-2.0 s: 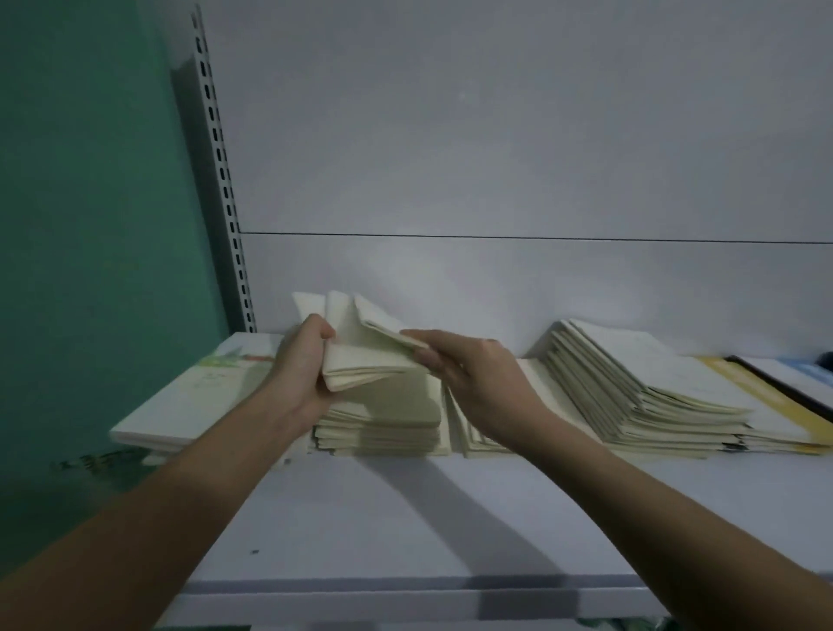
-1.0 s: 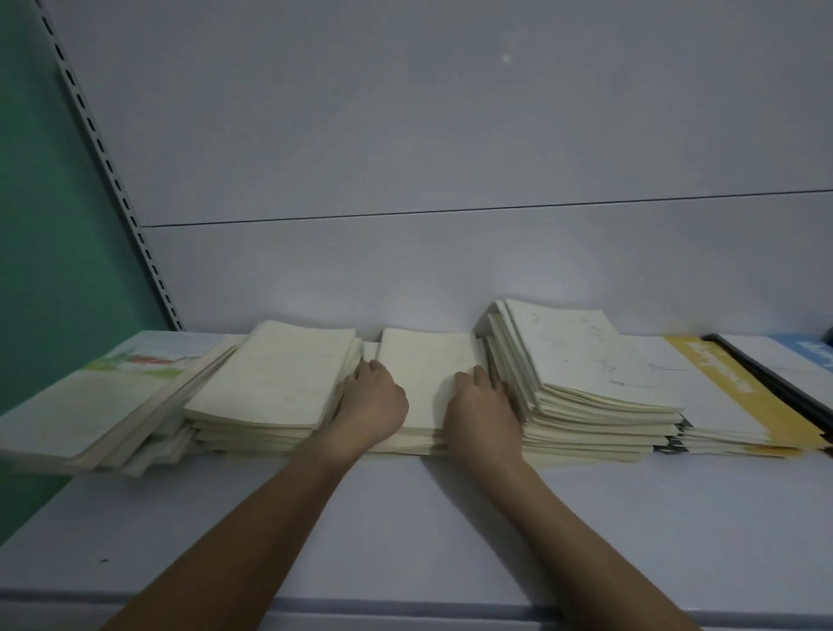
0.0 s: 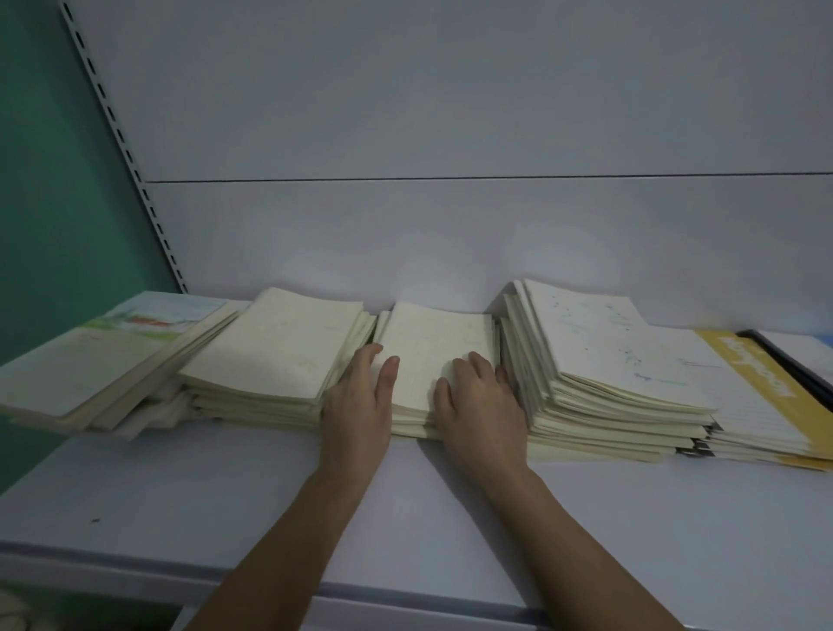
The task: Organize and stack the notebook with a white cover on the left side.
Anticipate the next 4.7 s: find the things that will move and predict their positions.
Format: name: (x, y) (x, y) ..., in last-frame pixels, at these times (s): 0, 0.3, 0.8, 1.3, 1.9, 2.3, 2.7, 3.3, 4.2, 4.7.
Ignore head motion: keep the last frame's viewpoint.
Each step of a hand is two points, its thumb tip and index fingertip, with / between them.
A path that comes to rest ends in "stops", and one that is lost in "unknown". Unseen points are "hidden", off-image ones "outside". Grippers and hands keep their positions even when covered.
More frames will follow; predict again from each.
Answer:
bunch of cream notebooks: (436, 358) (429, 361) (394, 367) stops
cream notebook: (280, 343) (280, 343) (280, 343) (280, 343) (251, 283) (227, 269) (184, 264) (173, 311) (17, 245) (127, 242)
cream notebook: hidden hidden hidden hidden (116, 380) (116, 380) (216, 346) (44, 323) outside (85, 290)
cream notebook: hidden hidden hidden hidden hidden hidden hidden (163, 397) (254, 349) (216, 292)
left hand: (393, 359)/(383, 345) (412, 368)/(393, 361) (305, 313)/(307, 294) (179, 331)/(195, 325) (165, 236)/(219, 298) (158, 291)/(181, 269) (114, 284)/(133, 254) (132, 251)/(181, 296) (54, 297)/(67, 274) (146, 312)/(162, 283)
right hand: (448, 377)/(456, 387) (448, 382)/(454, 395) (402, 387)/(394, 363) (183, 389)/(246, 337) (180, 279)/(188, 286) (169, 327)/(249, 254) (219, 385)/(253, 382) (175, 286)/(185, 290) (212, 393)/(243, 387) (239, 269)/(256, 276)

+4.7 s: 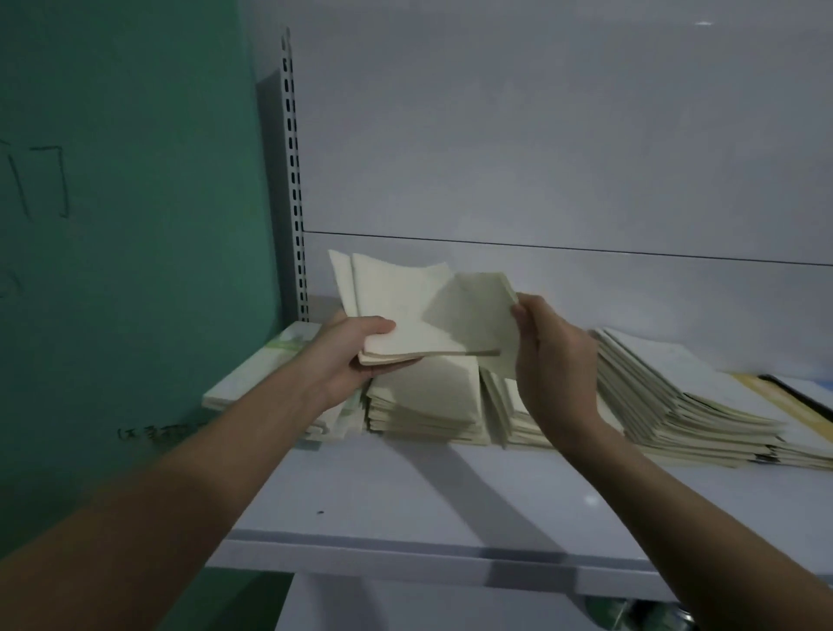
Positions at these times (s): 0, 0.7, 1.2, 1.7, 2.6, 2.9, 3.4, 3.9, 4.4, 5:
cream notebook: (344, 280) (471, 326) hidden hidden hidden hidden hidden hidden hidden hidden
cream notebook: (416, 312) (500, 330) hidden hidden hidden hidden hidden hidden hidden hidden
cream notebook: (492, 319) (550, 351) (557, 363) (563, 356) (490, 370) stops
cream notebook: (432, 388) (432, 388) (432, 388) (432, 388) (432, 388) (424, 382) (392, 289) (365, 306) (376, 326) (289, 268)
cream notebook: hidden hidden hidden hidden hidden hidden (394, 380) (416, 376) (423, 314) (353, 303)
cream notebook: hidden hidden hidden hidden hidden hidden hidden hidden (410, 398) (416, 376)
left hand: (398, 333)/(397, 313) (529, 359)/(506, 351) (525, 376)/(518, 362) (542, 372)/(529, 347) (423, 314)/(428, 306) (371, 326)/(386, 323) (394, 282)/(407, 298) (348, 318)/(342, 292) (361, 300)/(365, 316) (338, 312)/(340, 297)
right hand: (524, 304)/(512, 309) (556, 350)/(561, 346) (540, 372)/(547, 368) (544, 375)/(549, 376) (397, 400)/(415, 367) (389, 430)/(405, 395) (388, 329)/(381, 282) (402, 409)/(409, 384) (445, 314)/(433, 309) (392, 433)/(415, 402)

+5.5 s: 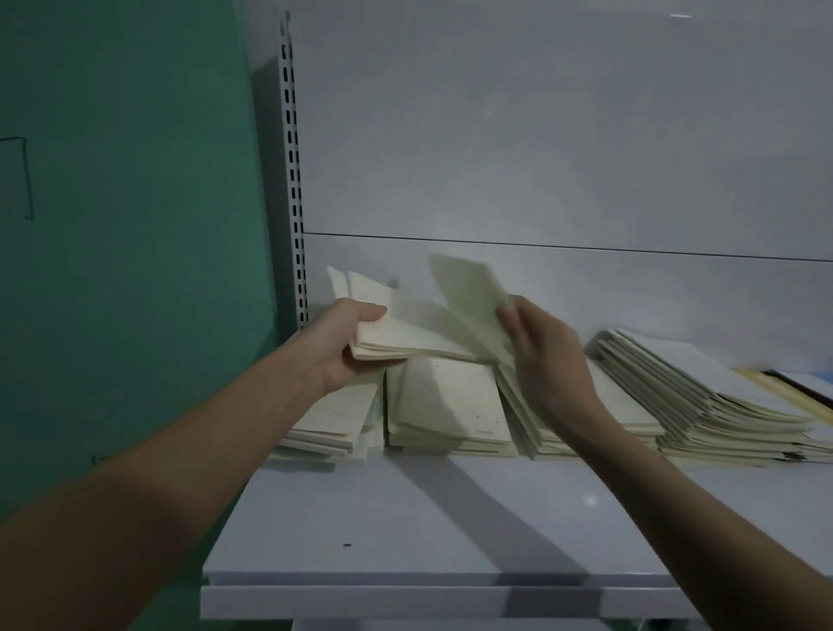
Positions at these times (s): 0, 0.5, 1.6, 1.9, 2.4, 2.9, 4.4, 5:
cream notebook: (338, 284) (376, 299) (475, 334) hidden hidden hidden hidden hidden
cream notebook: (410, 325) (422, 362) (510, 333) hidden hidden hidden hidden hidden
cream notebook: (475, 302) (440, 320) (557, 349) (557, 372) (560, 372) (559, 368) (583, 374) (583, 374)
speckled cream notebook: (449, 401) (449, 401) (449, 401) (449, 401) (449, 401) (449, 401) (366, 262) (342, 309)
left hand: (388, 316)/(391, 314) (408, 284)/(442, 320) (535, 354)/(508, 349) (546, 363)/(526, 366) (574, 375)/(541, 346) (582, 377)/(547, 347) (367, 273)/(376, 267) (324, 328)/(319, 290)
right hand: (499, 307)/(482, 316) (462, 352)/(446, 326) (608, 353)/(620, 333) (605, 381)/(609, 361) (604, 378)/(602, 392) (612, 378)/(611, 358) (382, 338)/(396, 250) (451, 429)/(461, 447)

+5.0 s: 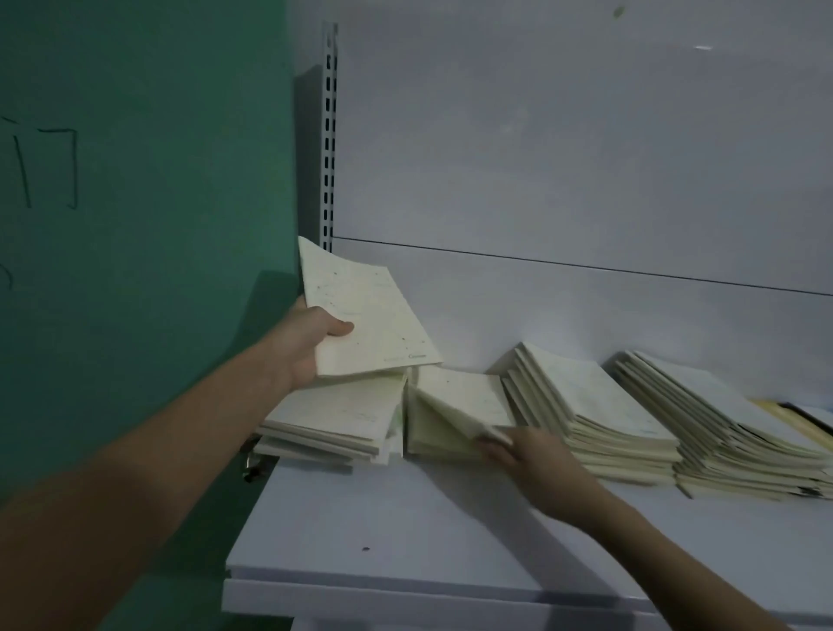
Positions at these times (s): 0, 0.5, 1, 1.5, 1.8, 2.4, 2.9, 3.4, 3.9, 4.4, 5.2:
speckled cream notebook: (367, 315) (375, 294) (311, 301) (309, 312) (335, 307) (409, 298) hidden hidden hidden hidden hidden
speckled cream notebook: (458, 416) (431, 348) (405, 345) (402, 349) (435, 354) (503, 305) hidden hidden hidden hidden hidden
speckled cream notebook: (471, 388) (471, 388) (472, 418) (481, 422) (544, 358) (590, 349) (630, 393) (606, 385) stops
speckled cream notebook: hidden hidden hidden hidden (473, 412) (473, 412) (473, 412) (473, 412) (473, 412) (445, 422) (392, 341)
left hand: (353, 333)/(348, 295) (439, 316)/(417, 307) (375, 341)/(355, 310) (373, 349)/(358, 323) (402, 347)/(391, 317) (512, 340)/(486, 317) (572, 377)/(526, 355) (580, 364)/(540, 353) (440, 344)/(439, 326) (412, 350)/(428, 342) (376, 360)/(380, 325)
right hand: (472, 441)/(480, 460) (419, 379)/(427, 361) (434, 467)/(451, 412) (472, 452)/(462, 434) (552, 339)/(532, 355) (593, 353)/(587, 325) (646, 384)/(633, 354) (632, 388)/(622, 368) (431, 450)/(445, 397) (447, 412)/(443, 411) (427, 490)/(444, 423)

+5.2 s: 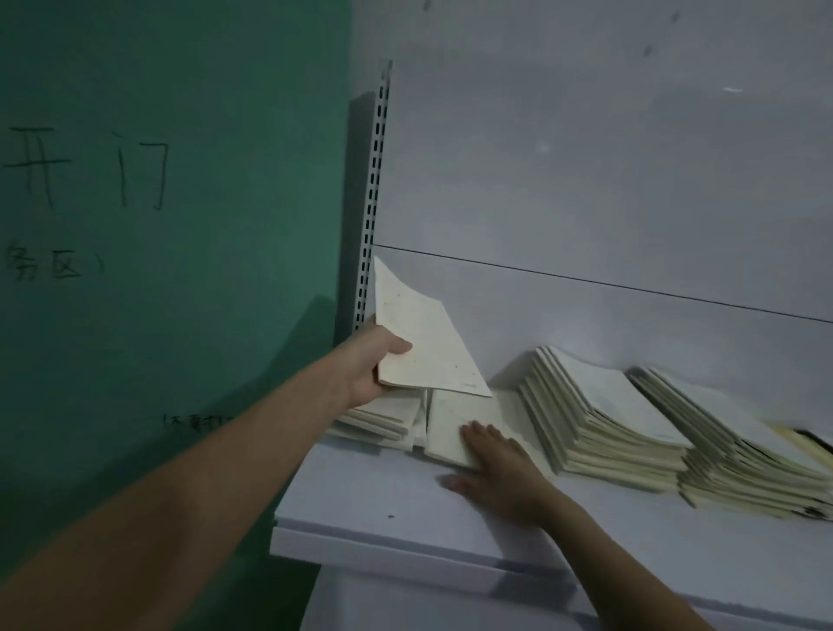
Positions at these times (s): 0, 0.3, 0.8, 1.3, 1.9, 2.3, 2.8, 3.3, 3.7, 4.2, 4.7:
speckled cream notebook: (423, 338) (416, 350) (406, 330) (357, 283) (364, 288) (417, 285) (512, 298) hidden hidden hidden hidden
speckled cream notebook: (466, 423) (506, 393) (455, 356) (424, 332) (417, 341) (436, 304) (531, 301) hidden hidden hidden hidden
speckled cream notebook: hidden (489, 436) (489, 436) (489, 436) (494, 387) (495, 328) (595, 333) (617, 388) (637, 397) stops
speckled cream notebook: hidden hidden hidden hidden (477, 442) (477, 442) (477, 442) (477, 442) (477, 442) (483, 417) (473, 423)
left hand: (409, 354)/(414, 324) (398, 365)/(399, 318) (428, 318)/(457, 353) (404, 332)/(393, 304) (398, 337)/(398, 308) (455, 323)/(448, 295) (557, 332)/(553, 324) (599, 367)/(555, 368) (520, 373)/(508, 366) (461, 436)/(460, 412) (458, 421)/(472, 423)
right hand: (445, 474)/(463, 417) (519, 386)/(505, 413) (469, 390)/(449, 353) (455, 444)/(473, 417) (538, 354)/(509, 374) (477, 359)/(468, 325) (626, 343)/(623, 329) (642, 401)/(638, 393) (583, 368)/(570, 343) (475, 456)/(474, 439) (507, 429)/(491, 429)

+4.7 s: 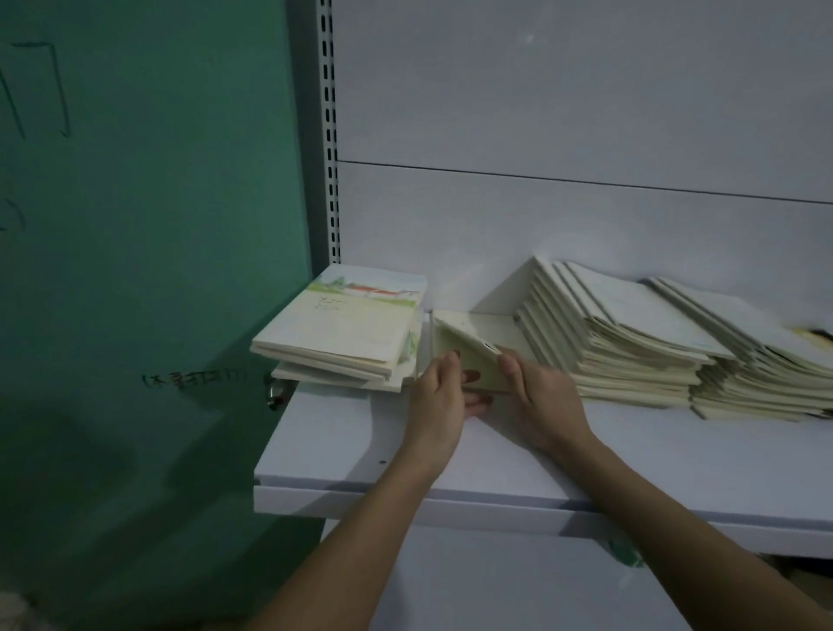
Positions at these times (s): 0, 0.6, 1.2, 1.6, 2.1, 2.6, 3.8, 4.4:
speckled cream notebook: (469, 354) (477, 285) (388, 267) (397, 272) (394, 235) (373, 210) hidden hidden
speckled cream notebook: (495, 330) (495, 330) (486, 340) (494, 301) (431, 260) (425, 233) (677, 286) (655, 295)
left hand: (450, 354)/(466, 354) (500, 305)/(513, 301) (384, 296)/(384, 233) (376, 287)/(388, 237) (432, 233)/(433, 254) (420, 246)/(404, 222) (646, 276)/(649, 262) (625, 315)/(610, 283)
right hand: (504, 358)/(487, 359) (528, 349)/(517, 322) (450, 378)/(469, 368) (500, 272)/(493, 295) (423, 304)/(433, 314) (479, 246)/(502, 234) (654, 298)/(643, 310) (649, 295)/(629, 305)

